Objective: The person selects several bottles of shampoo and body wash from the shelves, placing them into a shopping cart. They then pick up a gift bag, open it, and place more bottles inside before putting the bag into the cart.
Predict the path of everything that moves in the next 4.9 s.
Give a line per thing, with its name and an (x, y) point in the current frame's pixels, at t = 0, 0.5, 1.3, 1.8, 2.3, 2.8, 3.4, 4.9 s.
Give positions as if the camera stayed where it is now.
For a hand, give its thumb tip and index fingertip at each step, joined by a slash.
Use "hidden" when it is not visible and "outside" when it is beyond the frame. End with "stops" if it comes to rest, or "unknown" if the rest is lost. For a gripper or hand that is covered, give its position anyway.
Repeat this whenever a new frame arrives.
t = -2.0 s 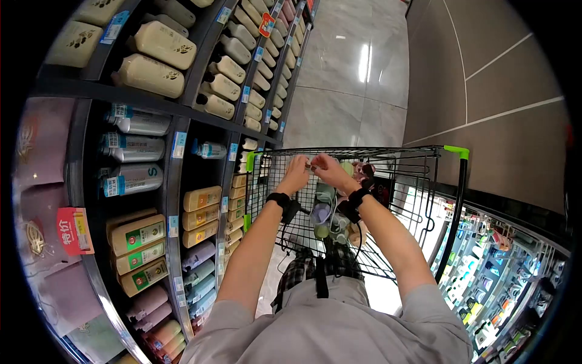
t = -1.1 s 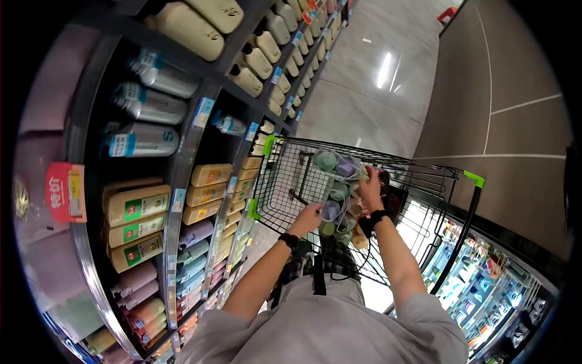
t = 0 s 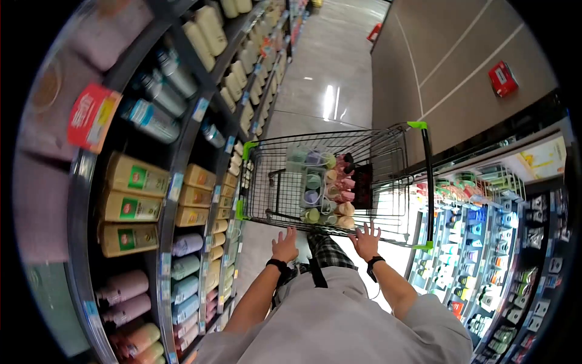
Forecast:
black wire shopping cart with green corners: (333, 182) (333, 164) (335, 130) (334, 120) (334, 127) stops
plain pink A'Gensn gift bag: (41, 209) (41, 209) (41, 209) (41, 209) (41, 209) (31, 199) (24, 211) (258, 135)
left hand: (293, 248)/(293, 226) (299, 226)/(294, 201) (311, 198)/(304, 188) (246, 215)/(240, 204) (74, 280)/(59, 272) unknown
right hand: (350, 234)/(357, 228) (351, 207)/(356, 206) (344, 171)/(343, 159) (314, 165)/(317, 150) (56, 189)/(42, 173) unknown

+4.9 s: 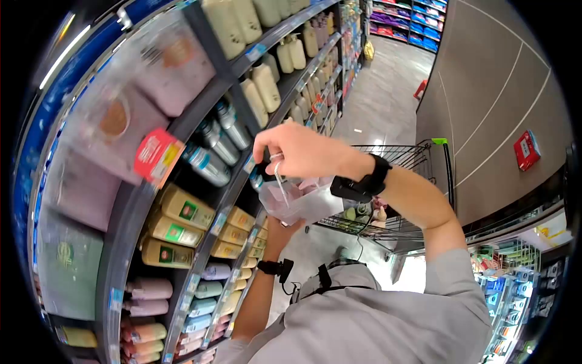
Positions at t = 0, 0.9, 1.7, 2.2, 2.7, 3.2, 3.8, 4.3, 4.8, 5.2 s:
plain pink A'Gensn gift bag: (296, 200) (321, 183) (334, 186) (337, 179) (335, 189) stops
left hand: (304, 220)/(286, 199) (320, 202)/(316, 187) (338, 212)/(327, 198) (320, 198)/(320, 196) (305, 182)/(300, 176) (208, 182)/(200, 169) (122, 169)/(97, 170) (119, 159)/(93, 163) (118, 147)/(93, 149) (125, 147)/(94, 143)
right hand: (272, 170)/(264, 158) (323, 162)/(316, 162) (338, 174)/(341, 174) (345, 172)/(338, 169) (341, 148)/(338, 143) (210, 126)/(205, 121) (99, 102)/(90, 98) (77, 92)/(73, 91) (81, 110)/(80, 107) (82, 87)/(77, 83)

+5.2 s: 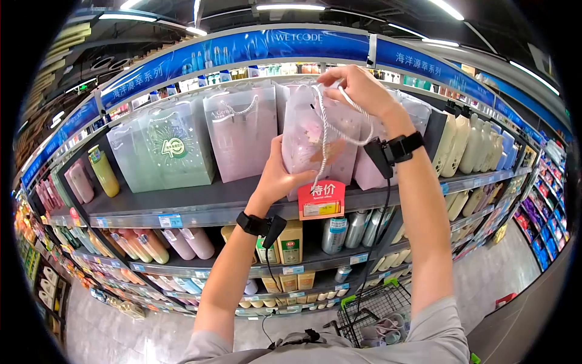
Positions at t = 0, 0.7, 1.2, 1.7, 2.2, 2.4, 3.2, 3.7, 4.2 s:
left hand: (314, 171)/(292, 133) (295, 98)/(305, 66) (303, 40)/(303, 50) (295, 2)/(295, 29) (324, 18)/(310, 16) (324, 28)/(318, 43) (312, 84)/(310, 79) (319, 90)/(320, 85) (313, 93)/(316, 83)
right hand: (328, 85)/(324, 75) (372, 161)/(356, 148) (340, 75)/(335, 74) (331, 86)/(329, 86) (335, 87)/(328, 85) (334, 91)/(330, 90) (331, 87)/(331, 82) (330, 88)/(332, 88) (329, 86)/(330, 87)

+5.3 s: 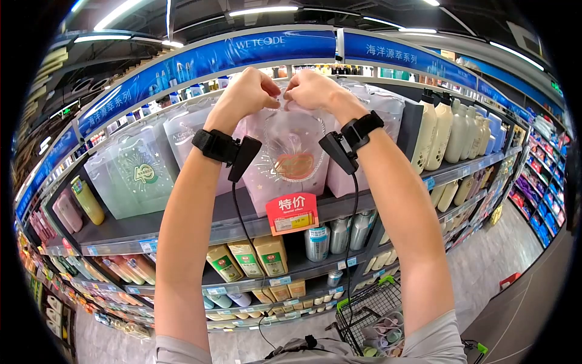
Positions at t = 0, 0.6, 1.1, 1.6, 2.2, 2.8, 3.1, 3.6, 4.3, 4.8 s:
pink gift bag with stars and gold emblem: (286, 157) (285, 156) (285, 156) (285, 157) (275, 150) (273, 152) (270, 159) (274, 162) (236, 129) (352, 272)
left hand: (275, 103)/(275, 90) (275, 100)/(272, 93) (279, 103)/(276, 99) (277, 93)/(273, 82) (251, 81)/(246, 81) (272, 46)/(274, 25) (265, 28)/(271, 14) (269, 68)/(246, 19) (279, 164)/(211, 128) unknown
right hand: (287, 92)/(291, 91) (292, 94)/(290, 91) (286, 93)/(289, 92) (289, 91)/(292, 88) (270, 125)/(287, 113) (298, 188)/(296, 171) (284, 88)/(291, 81) (247, 33)/(239, 38) outside unknown

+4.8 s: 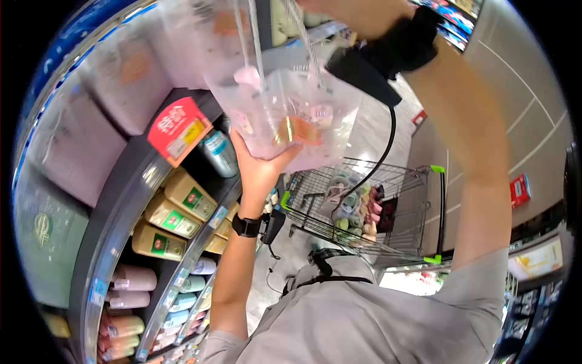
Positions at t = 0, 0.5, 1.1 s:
pink gift bag with stars and gold emblem: (278, 138) (332, 174) (329, 168)

